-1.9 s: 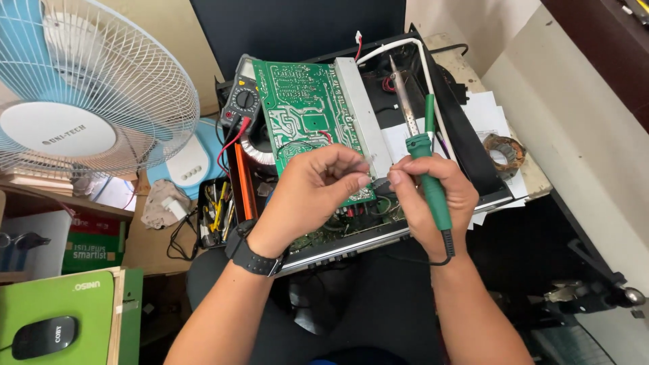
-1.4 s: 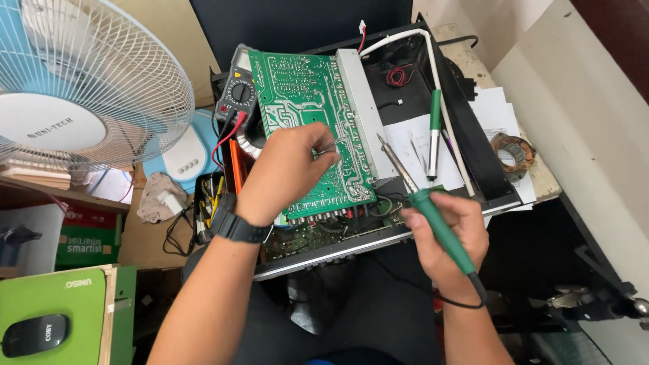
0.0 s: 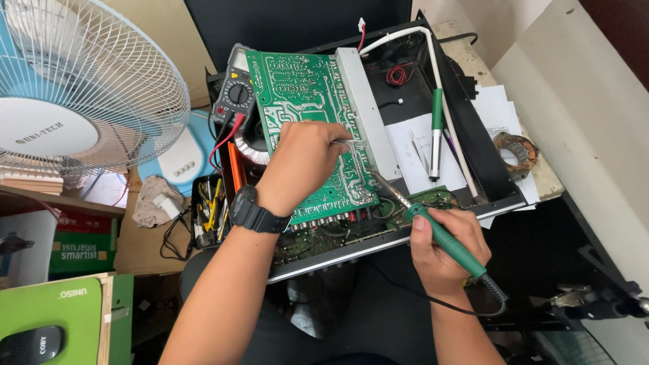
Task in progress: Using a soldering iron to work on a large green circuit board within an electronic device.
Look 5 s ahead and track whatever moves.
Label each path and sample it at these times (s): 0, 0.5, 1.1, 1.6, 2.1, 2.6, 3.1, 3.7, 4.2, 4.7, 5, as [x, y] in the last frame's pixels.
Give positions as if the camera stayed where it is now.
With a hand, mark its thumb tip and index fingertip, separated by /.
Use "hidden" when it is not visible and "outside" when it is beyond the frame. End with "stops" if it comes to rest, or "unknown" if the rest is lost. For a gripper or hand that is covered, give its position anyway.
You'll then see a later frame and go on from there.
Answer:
small bundle of silver solder wire: [345, 141] [347, 144] [350, 142] [352, 143] [353, 142] [350, 142] [349, 142] [350, 142] [343, 127] [308, 131] [294, 133]
left hand: [342, 149]/[347, 147] [342, 153]/[344, 151] [343, 155]/[338, 151] [346, 154]/[338, 150] [345, 154]/[338, 148] [345, 153]/[338, 147] [344, 153]/[338, 146] [343, 152]/[338, 145] [339, 142]/[335, 137] [312, 142]/[305, 141] [301, 141]/[294, 141]

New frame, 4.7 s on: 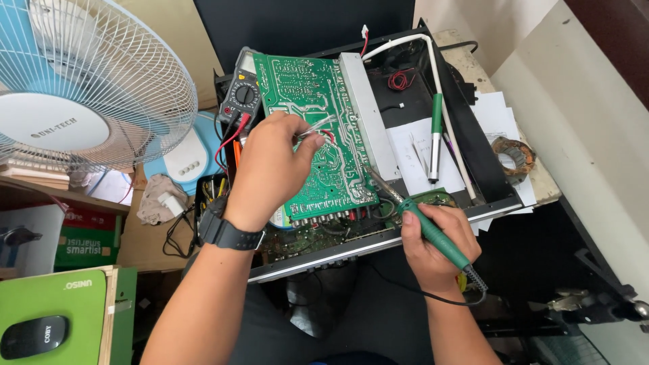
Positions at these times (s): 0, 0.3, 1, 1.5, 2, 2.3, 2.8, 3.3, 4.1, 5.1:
green-handled soldering iron: [410, 208] [409, 208] [416, 209] [416, 216] [414, 221] [412, 222] [410, 219] stops
small bundle of silver solder wire: [312, 129] [299, 131] [285, 133] [212, 154] [233, 153] [239, 153] [243, 150] [243, 149] stops
left hand: [316, 139]/[309, 138] [305, 138]/[299, 138] [297, 139]/[292, 143] [230, 134]/[239, 147] [252, 148]/[255, 166] [257, 149]/[257, 169] stops
right hand: [409, 209]/[421, 206] [409, 208]/[421, 206] [419, 216]/[429, 208] [420, 222]/[429, 215] [417, 228]/[429, 220] [416, 227]/[428, 220] [413, 223]/[425, 218] stops

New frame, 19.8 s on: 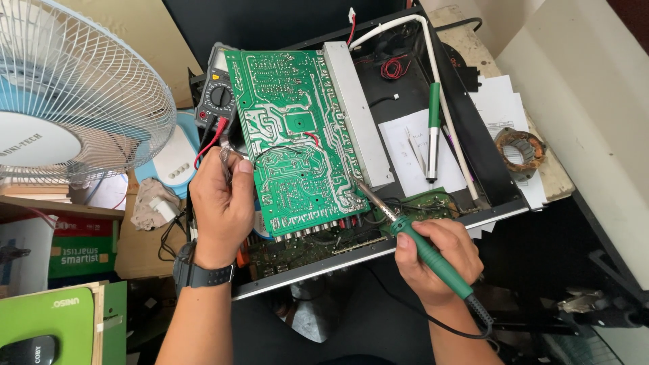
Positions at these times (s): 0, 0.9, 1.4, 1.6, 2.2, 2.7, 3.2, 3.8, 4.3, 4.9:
small bundle of silver solder wire: [225, 156] [225, 157] [225, 157] [227, 156] [227, 155] [265, 168] [315, 175] [308, 173] stops
left hand: [241, 162]/[236, 184] [241, 163]/[235, 185] [243, 162]/[235, 186] [242, 162]/[235, 186] [243, 161]/[237, 185] [276, 171]/[267, 181] [325, 180]/[315, 182] [320, 179]/[311, 180] [315, 178]/[308, 181] [314, 179]/[309, 180]

